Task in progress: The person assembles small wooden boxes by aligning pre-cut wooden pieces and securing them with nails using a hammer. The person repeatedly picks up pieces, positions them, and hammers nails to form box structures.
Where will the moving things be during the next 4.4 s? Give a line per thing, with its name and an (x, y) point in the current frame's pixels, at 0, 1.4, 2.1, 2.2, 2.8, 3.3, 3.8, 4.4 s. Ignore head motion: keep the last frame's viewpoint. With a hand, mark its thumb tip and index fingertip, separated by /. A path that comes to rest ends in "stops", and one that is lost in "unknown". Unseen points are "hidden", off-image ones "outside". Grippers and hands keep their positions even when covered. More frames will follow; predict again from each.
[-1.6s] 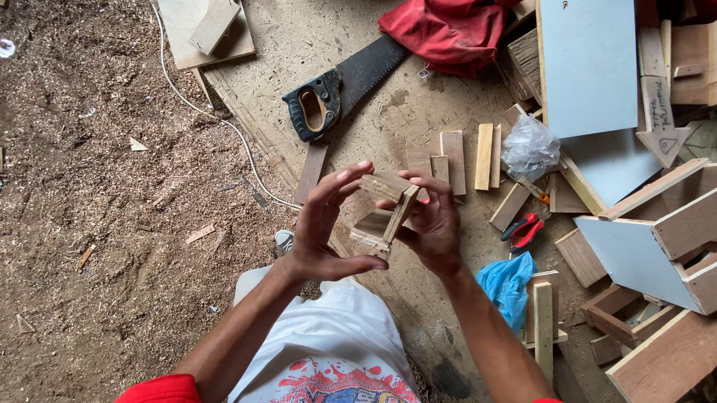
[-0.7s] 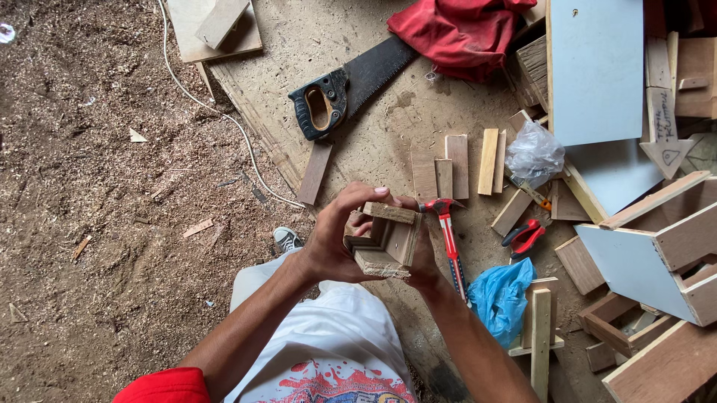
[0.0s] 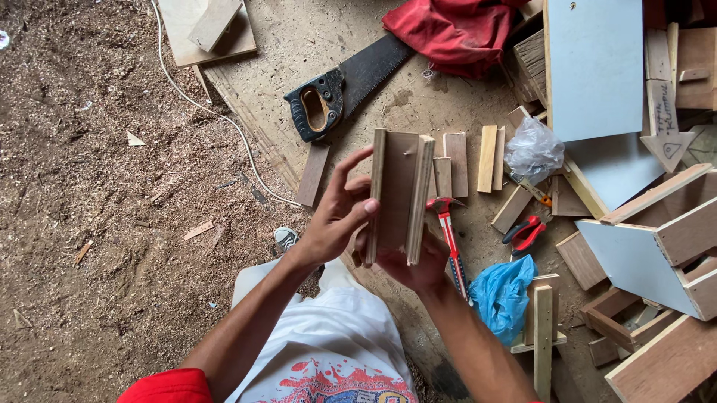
small U-shaped wooden box assembly: (399, 198) (360, 213) (357, 206) (366, 203) (340, 194) stops
left hand: (375, 204)/(371, 150) (359, 232)/(349, 189) (345, 216)/(342, 211) (350, 217)/(346, 212) (444, 231)/(438, 231) (472, 167)/(475, 157) (483, 177)/(485, 168) (474, 202)/(477, 202)
right hand: (424, 225)/(373, 210) (381, 232)/(378, 208) (378, 216)/(383, 201) (391, 217)/(396, 205) (440, 243)/(443, 240) (473, 170)/(475, 174) (488, 190)/(484, 189) (479, 212)/(487, 203)

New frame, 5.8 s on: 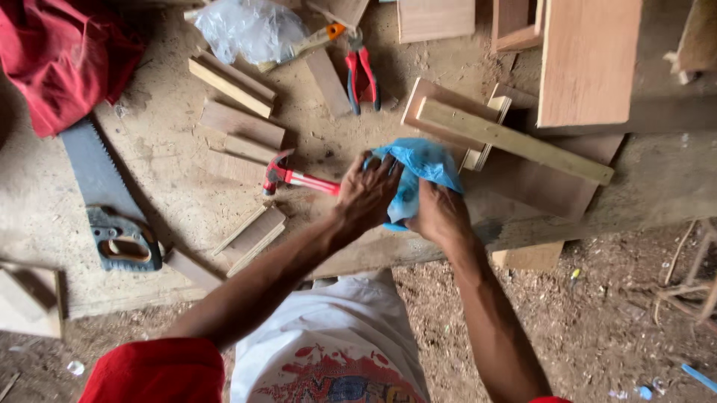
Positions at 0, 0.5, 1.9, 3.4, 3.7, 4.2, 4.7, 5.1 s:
small U-shaped wooden box assembly: (251, 238) (251, 238) (251, 238) (251, 238) (251, 238) (285, 232) (313, 208) (311, 212)
blue plastic bag: (414, 176) (410, 179) (399, 181) (388, 213) stops
small bunch of nails: hidden hidden hidden (306, 205) (274, 204) (196, 208) stops
left hand: (387, 202)/(396, 152) (391, 196)/(402, 178) (384, 203)/(405, 182) (365, 250)/(367, 239) (312, 284)/(309, 273) (289, 270)/(276, 257) (287, 231)/(301, 233) (291, 238)/(296, 228)
right hand: (399, 214)/(419, 152) (417, 192)/(423, 173) (413, 183)/(420, 179) (323, 192)/(322, 189) (291, 180)/(286, 171) (325, 166)/(319, 159) (327, 185)/(322, 177) (312, 194)/(306, 181)

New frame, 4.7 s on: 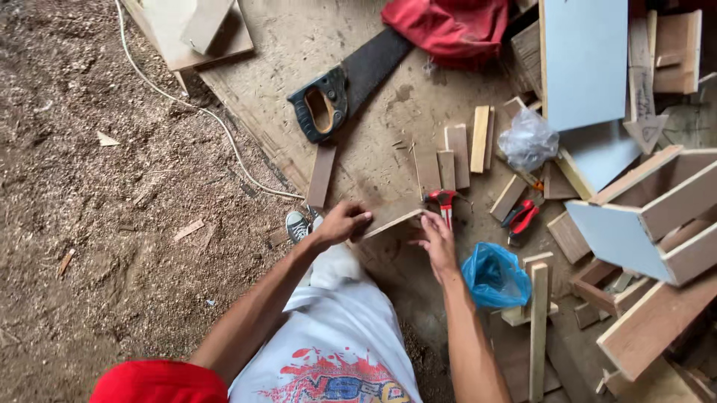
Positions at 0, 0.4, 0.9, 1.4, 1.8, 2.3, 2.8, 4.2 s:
small U-shaped wooden box assembly: (389, 219) (385, 218) (381, 211) (374, 211) (379, 204) (377, 193) (361, 202) (382, 203)
left hand: (373, 212)/(370, 223) (370, 219)/(369, 216) (361, 207)/(375, 207) (365, 188)/(361, 189) (363, 195)/(361, 184) (349, 210)/(346, 193) (338, 191)/(333, 185) (388, 195)/(372, 183)
right hand: (426, 222)/(421, 214) (407, 214)/(407, 204) (397, 214)/(400, 197) (385, 207)/(385, 191) (392, 204)/(390, 194) (391, 201)/(389, 196) (430, 216)/(438, 219) (420, 231)/(429, 234)

